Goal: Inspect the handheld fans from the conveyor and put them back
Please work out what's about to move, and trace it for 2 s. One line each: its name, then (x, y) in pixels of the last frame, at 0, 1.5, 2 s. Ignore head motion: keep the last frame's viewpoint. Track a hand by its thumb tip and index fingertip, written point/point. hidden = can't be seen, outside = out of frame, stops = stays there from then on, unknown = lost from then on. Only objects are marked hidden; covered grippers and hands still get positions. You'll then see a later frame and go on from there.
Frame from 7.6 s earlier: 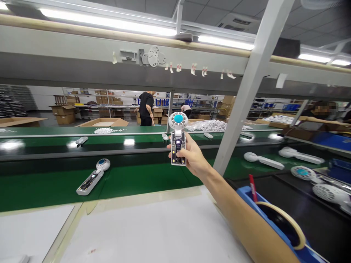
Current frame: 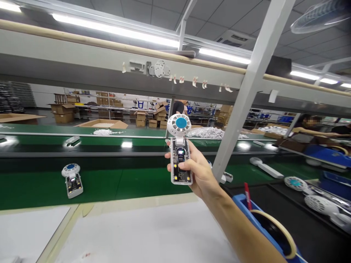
white handheld fan with blue hub: (180, 150) (240, 169) (164, 172)
right hand: (179, 165)/(175, 140) (187, 159)/(188, 156) (158, 171)/(161, 166)

